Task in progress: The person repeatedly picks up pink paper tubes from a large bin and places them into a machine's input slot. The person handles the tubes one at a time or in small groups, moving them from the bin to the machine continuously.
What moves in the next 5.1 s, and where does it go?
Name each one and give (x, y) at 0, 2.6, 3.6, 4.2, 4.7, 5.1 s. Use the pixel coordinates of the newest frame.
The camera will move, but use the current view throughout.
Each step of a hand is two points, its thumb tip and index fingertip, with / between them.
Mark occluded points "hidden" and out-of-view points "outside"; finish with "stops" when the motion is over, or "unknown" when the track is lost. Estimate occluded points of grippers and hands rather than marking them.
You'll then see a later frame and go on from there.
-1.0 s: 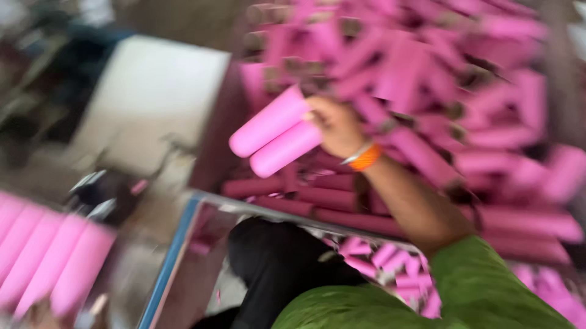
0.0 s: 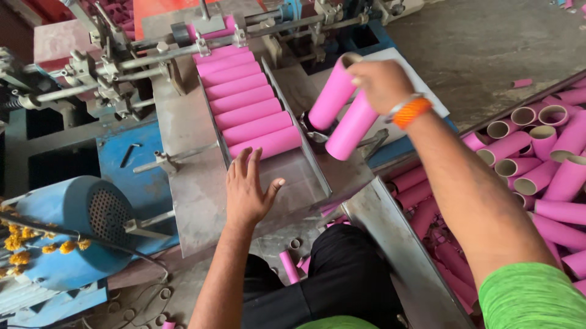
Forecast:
pair of pink paper tubes: (343, 108) hidden (258, 109) (258, 109) (258, 109) hidden
pair of pink paper tubes: hidden outside (558, 229) (309, 160) (290, 152) (289, 127)
right hand: (355, 82)/(349, 76) outside outside (332, 145)/(332, 126) (442, 202)/(442, 194) (480, 225)/(499, 212)

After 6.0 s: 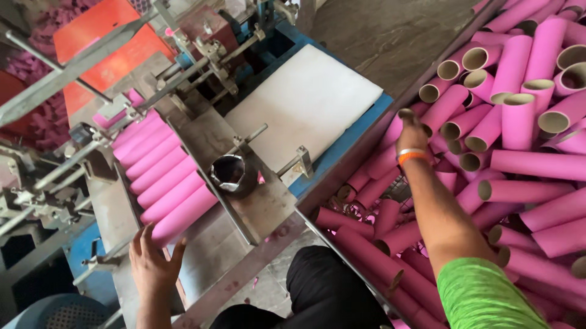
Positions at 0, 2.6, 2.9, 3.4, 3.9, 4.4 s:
pair of pink paper tubes: (389, 146) (198, 193) (168, 219) (161, 214) hidden hidden
pink paper tube: hidden outside (380, 206) (166, 294) outside outside
pink paper tube: hidden (575, 246) (401, 213) (227, 279) (259, 314) outside
left hand: (184, 241)/(152, 226) (200, 240)/(178, 225) (200, 265)/(172, 240) (202, 263)/(190, 239) outside/(249, 289) outside/(243, 320)
right hand: (408, 133)/(403, 112) outside (432, 167)/(436, 162) (230, 230)/(221, 213) (250, 290)/(246, 264) outside/(250, 317)

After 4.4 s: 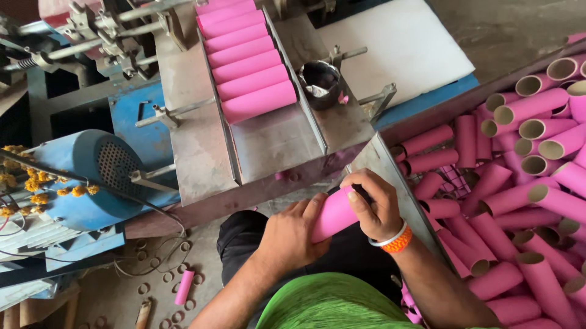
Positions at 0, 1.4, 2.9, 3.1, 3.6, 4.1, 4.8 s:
pink paper tube: (335, 214) (262, 231) hidden hidden hidden hidden hidden
pair of pink paper tubes: hidden hidden (464, 161) (401, 119) (268, 109) (255, 80) (253, 60)
bunch of pink paper tubes: hidden hidden hidden hidden hidden outside (579, 150)
left hand: (325, 238)/(321, 193) (262, 246)/(253, 220) (295, 207)/(288, 184) (311, 192)/(292, 135) (270, 139)/(263, 92) (263, 113)/(252, 92) (261, 111)/(245, 95)
right hand: (352, 191)/(348, 184) (430, 195)/(439, 184) (505, 149)/(494, 141) (461, 106)/(455, 90) (386, 134)/(382, 128) (549, 213)/(563, 199) (547, 173)/(545, 175)

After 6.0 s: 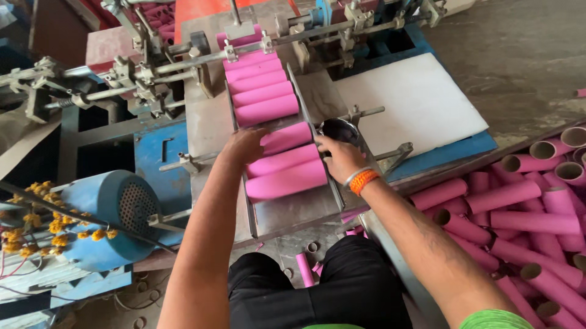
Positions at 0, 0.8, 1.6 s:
bunch of pink paper tubes: (284, 163) (280, 126) (294, 110)
left hand: (261, 146)/(269, 129) (266, 143)/(257, 120) (271, 151)/(258, 134)
right hand: (329, 157)/(317, 138) (477, 241)/(486, 233) (442, 204)/(448, 186)

